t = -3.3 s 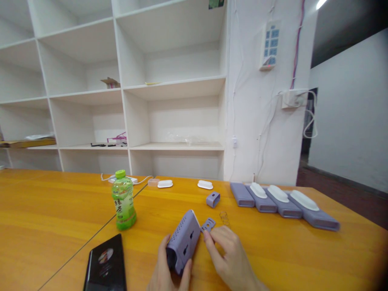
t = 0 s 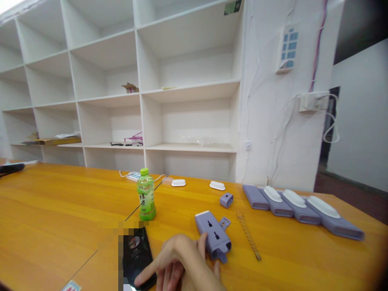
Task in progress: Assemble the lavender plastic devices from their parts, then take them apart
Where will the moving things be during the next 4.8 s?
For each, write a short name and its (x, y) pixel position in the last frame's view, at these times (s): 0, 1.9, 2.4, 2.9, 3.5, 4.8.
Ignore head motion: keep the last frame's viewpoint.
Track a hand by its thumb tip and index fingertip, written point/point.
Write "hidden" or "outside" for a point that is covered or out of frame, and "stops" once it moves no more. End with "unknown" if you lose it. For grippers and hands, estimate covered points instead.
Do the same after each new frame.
lavender device body with white end and two slots: (212, 234) (212, 234) (212, 234) (214, 233) (209, 218) (201, 211)
small flat lavender plate: (224, 224) (224, 224) (224, 224) (224, 224) (224, 224) (232, 211)
metal coil spring: (249, 237) (249, 237) (249, 237) (249, 237) (239, 229) (263, 213)

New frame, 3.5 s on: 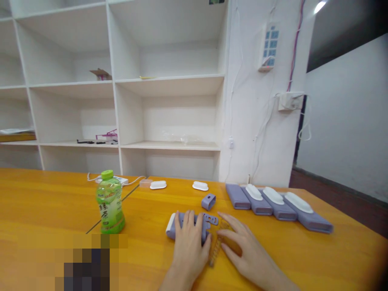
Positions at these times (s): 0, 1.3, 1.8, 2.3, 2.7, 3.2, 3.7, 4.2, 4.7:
lavender device body with white end and two slots: (187, 227) (176, 220) stops
small flat lavender plate: (210, 219) (211, 220) (220, 240) (218, 241) (217, 235) (225, 234) (225, 233) (218, 235) (216, 231)
metal coil spring: (216, 248) (240, 222) (223, 230) hidden hidden hidden hidden (225, 233) (228, 242)
left hand: (210, 234)/(205, 217) (211, 240)/(223, 226) (210, 244)/(220, 237) (209, 241)/(215, 242) (206, 235)/(212, 236) (225, 235)/(226, 234) (224, 239)/(229, 235) (220, 232)/(221, 226) (215, 233)/(215, 220)
right hand: (228, 245)/(218, 238) (242, 220)/(238, 219) (230, 249)/(218, 236) (239, 234)/(232, 233) (230, 239)/(222, 235) (227, 232)/(220, 233) (225, 239)/(219, 218) (224, 237)/(219, 232) (221, 240)/(217, 237)

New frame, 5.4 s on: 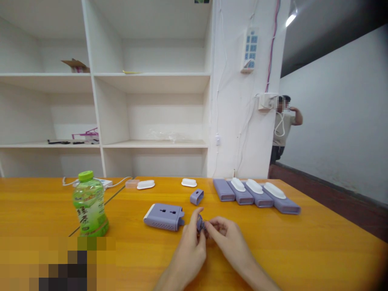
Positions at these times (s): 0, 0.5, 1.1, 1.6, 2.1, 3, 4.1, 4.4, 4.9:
small flat lavender plate: (199, 224) (195, 225) (190, 221) (199, 225) (198, 224) (203, 224) (203, 225) (202, 229) (204, 233)
metal coil spring: (209, 230) (209, 229) (214, 221) (224, 231) (222, 235) (223, 230) (225, 223) (227, 226) (223, 235)
left hand: (203, 229)/(202, 211) (201, 227)/(198, 216) (199, 230)/(196, 214) (202, 228)/(201, 213) (204, 234)/(200, 208) (205, 240)/(205, 211) (208, 236)/(207, 212) (210, 236)/(206, 211) (209, 242)/(216, 236)
right hand: (205, 221)/(203, 228) (210, 235)/(202, 224) (212, 238)/(209, 215) (207, 234)/(206, 236) (206, 235)/(203, 235) (208, 231)/(209, 239) (206, 228)/(210, 230) (208, 233)/(204, 221) (211, 245)/(203, 233)

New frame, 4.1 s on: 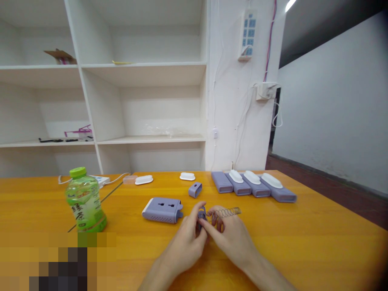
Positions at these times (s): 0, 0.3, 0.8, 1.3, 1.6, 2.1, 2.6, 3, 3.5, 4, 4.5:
small flat lavender plate: (201, 217) (200, 220) (201, 224) (206, 218) (208, 217) (206, 217) (205, 217) (203, 218) (204, 218) (203, 219) (197, 219)
metal coil spring: (223, 213) (224, 217) (220, 226) (234, 231) (234, 240) (233, 231) (231, 219) (228, 209) (226, 210) (226, 209) (225, 227)
left hand: (206, 226)/(205, 204) (208, 227)/(204, 203) (207, 233)/(214, 226) (213, 223)/(217, 224) (214, 222)/(219, 224) (212, 222)/(217, 220) (211, 222)/(216, 217) (213, 221)/(217, 217) (215, 220)/(219, 218) (212, 219)/(215, 214) (201, 220)/(206, 217)
right hand: (203, 219)/(208, 221) (205, 224)/(202, 213) (209, 235)/(201, 224) (210, 221)/(209, 216) (209, 222)/(206, 214) (207, 218)/(205, 213) (205, 217)/(207, 214) (207, 217)/(207, 215) (206, 216)/(205, 214) (207, 216)/(205, 214) (205, 226)/(201, 214)

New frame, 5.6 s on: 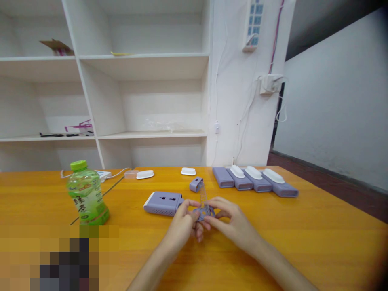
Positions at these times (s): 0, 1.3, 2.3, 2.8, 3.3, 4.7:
small flat lavender plate: (203, 213) (208, 218) (203, 219) (200, 240) hidden (209, 269)
metal coil spring: (204, 200) (208, 203) (199, 205) (198, 220) (200, 207) (214, 244)
lavender end cap: (196, 184) (196, 184) (196, 184) (196, 184) (196, 188) (213, 213)
left hand: (205, 208)/(200, 205) (205, 208)/(201, 210) (202, 202)/(203, 199) (200, 194)/(202, 202) (206, 204)/(201, 210) (226, 217)/(217, 227)
right hand: (207, 218)/(203, 208) (208, 224)/(207, 224) (209, 223)/(207, 219) (211, 206)/(203, 202) (198, 188)/(192, 181) (222, 217)/(211, 200)

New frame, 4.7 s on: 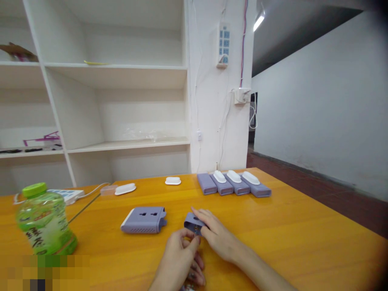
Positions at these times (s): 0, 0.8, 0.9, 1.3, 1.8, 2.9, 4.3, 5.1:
lavender device body with white end and two slots: (144, 220) (144, 220) (144, 220) (144, 220) (144, 220) (144, 220) (154, 222) (170, 230)
small flat lavender plate: (188, 288) (188, 290) (189, 290) (190, 289) (186, 290) (190, 261) (180, 219) hidden
metal coil spring: (193, 259) (191, 259) (191, 259) (191, 260) (188, 262) (192, 238) (193, 219) hidden
lavender end cap: (193, 224) (192, 223) (193, 223) (191, 224) (191, 227) (197, 214) (211, 219) (205, 224)
left hand: (204, 228)/(198, 239) (202, 227)/(197, 239) (202, 227)/(197, 238) (201, 226)/(196, 238) (200, 227)/(197, 241) (188, 225)/(187, 228) (164, 214)/(160, 209) (175, 216)/(175, 216)
right hand: (203, 227)/(192, 210) (202, 227)/(191, 210) (202, 228)/(191, 211) (200, 228)/(190, 212) (195, 227)/(189, 215) (200, 214)/(196, 207) (206, 223)/(197, 216) (201, 228)/(193, 226)

